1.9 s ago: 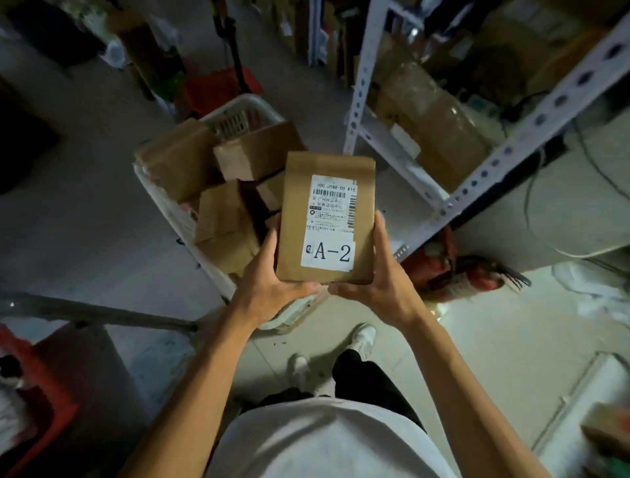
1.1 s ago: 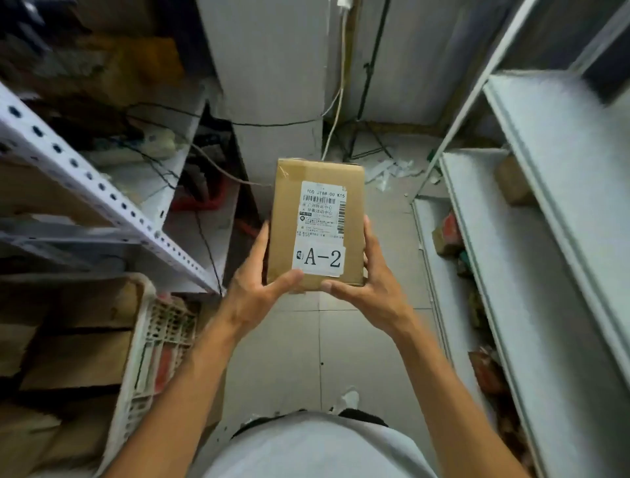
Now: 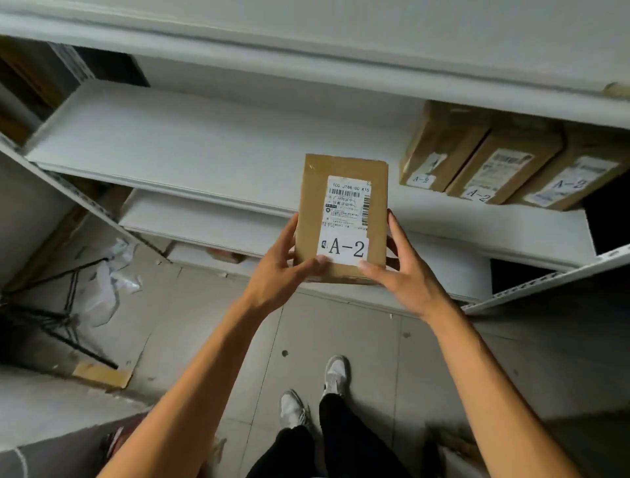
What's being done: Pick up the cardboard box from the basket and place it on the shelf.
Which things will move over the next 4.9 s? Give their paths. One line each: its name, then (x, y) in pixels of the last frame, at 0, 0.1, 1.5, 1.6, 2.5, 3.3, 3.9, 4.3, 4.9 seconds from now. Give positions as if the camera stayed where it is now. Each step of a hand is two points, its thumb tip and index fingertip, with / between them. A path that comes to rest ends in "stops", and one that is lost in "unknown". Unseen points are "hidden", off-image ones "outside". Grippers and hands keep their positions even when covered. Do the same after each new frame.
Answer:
wide cardboard box with large A-2 label: (342, 218) (353, 204) (380, 142) (378, 145) (378, 145) hidden hidden hidden hidden
left hand: (329, 258)/(305, 209) (344, 241)/(319, 195) (363, 184)/(349, 151) (360, 190)/(349, 159) (195, 421)/(156, 402) outside unknown
right hand: (351, 264)/(380, 205) (365, 248)/(394, 191) (380, 197)/(400, 162) (380, 200)/(399, 167) (236, 382)/(204, 350) outside unknown

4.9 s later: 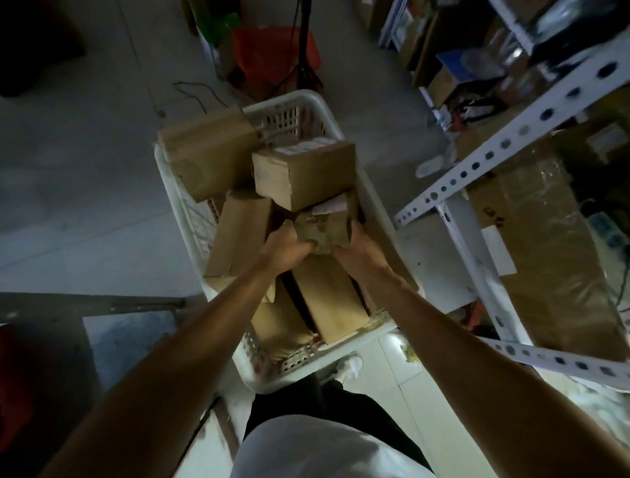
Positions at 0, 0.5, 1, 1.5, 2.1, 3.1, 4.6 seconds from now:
narrow taped cardboard box with A-2 label: (324, 223) (333, 243) (347, 277) (348, 274) (328, 288) (372, 300) outside
left hand: (318, 241)/(305, 236) (332, 278)/(312, 259) (336, 338)/(326, 306) (348, 259)/(344, 212) (319, 284)/(306, 234) (340, 359)/(329, 297) outside
right hand: (334, 244)/(352, 215) (338, 278)/(357, 254) (354, 330)/(376, 297) (324, 336)/(380, 290) (343, 341)/(392, 292) (351, 364)/(388, 314) outside

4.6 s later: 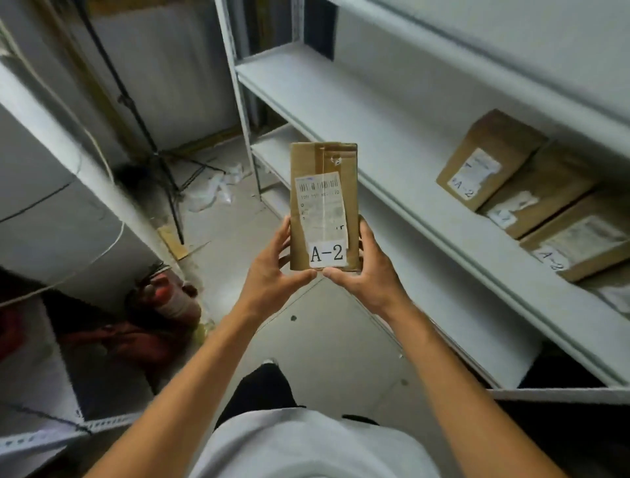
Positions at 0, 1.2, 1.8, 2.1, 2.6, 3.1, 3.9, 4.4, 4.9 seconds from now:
narrow taped cardboard box with A-2 label: (325, 207) (430, 124) (445, 123) (446, 123) (446, 121) (444, 126) hidden hidden hidden
left hand: (321, 273)/(293, 213) (394, 158)/(404, 127) (406, 154)/(418, 130) (403, 163)/(413, 144) (407, 165)/(414, 140) (387, 159)/(393, 142) (108, 134)/(84, 117) outside outside
right hand: (321, 269)/(345, 217) (412, 170)/(441, 153) (411, 178)/(441, 157) (408, 181)/(439, 160) (407, 177)/(441, 161) (393, 171)/(414, 152) (154, 138)/(137, 110) (14, 367)/outside outside

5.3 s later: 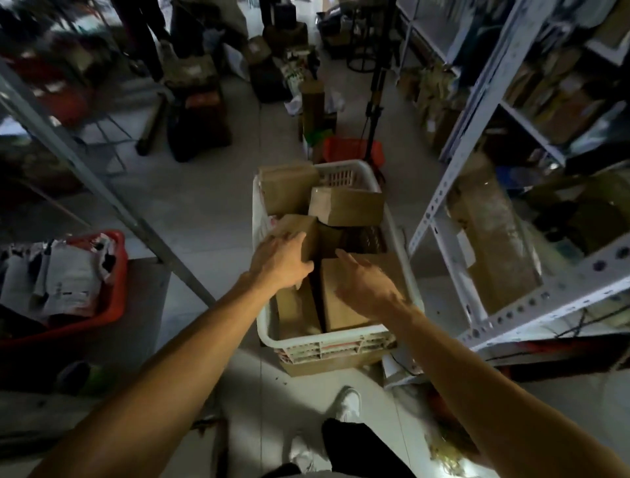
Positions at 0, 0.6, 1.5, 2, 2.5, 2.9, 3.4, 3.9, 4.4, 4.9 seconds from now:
cardboard box with torn edge and small A-2 label: (346, 206) (346, 206) (348, 201) (334, 173) (304, 207) (284, 231) (286, 237) (293, 235) stops
left hand: (312, 259)/(303, 237) (318, 204)/(313, 198) (325, 202)/(319, 187) (313, 187)/(303, 174) (291, 229)/(272, 206) (276, 242)/(253, 225) (267, 247)/(243, 226) (275, 248)/(259, 221) (259, 219)/(239, 220) (287, 272)/(269, 226)
right hand: (337, 285)/(337, 246) (331, 226)/(339, 206) (326, 207)/(362, 196) (320, 178)/(351, 163) (292, 223)/(322, 200) (286, 234)/(311, 222) (291, 211)/(313, 197) (310, 226)/(331, 229) (305, 227)/(326, 219) (284, 248)/(311, 238)

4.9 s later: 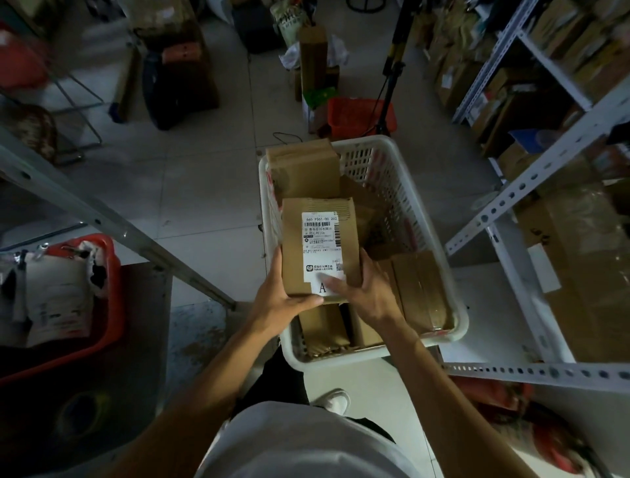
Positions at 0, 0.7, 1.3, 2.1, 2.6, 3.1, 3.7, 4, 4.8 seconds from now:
cardboard box with torn edge and small A-2 label: (320, 248) (410, 302) outside hidden hidden hidden hidden hidden hidden
left hand: (322, 304)/(295, 244) (365, 355)/(379, 271) outside unknown
right hand: (319, 278)/(344, 253) (380, 366)/(457, 327) outside unknown

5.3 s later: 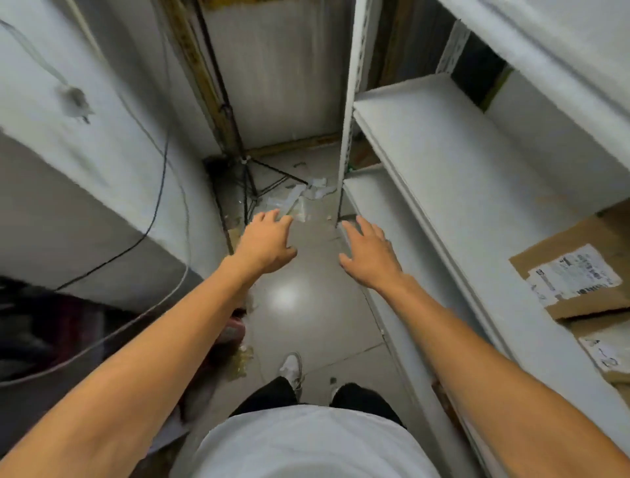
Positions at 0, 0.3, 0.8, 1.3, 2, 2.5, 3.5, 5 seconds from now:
left hand: (296, 248)/(288, 215) (217, 326)/(190, 300) outside outside outside outside outside outside
right hand: (341, 253)/(347, 218) (268, 301)/(254, 264) outside outside outside outside outside outside

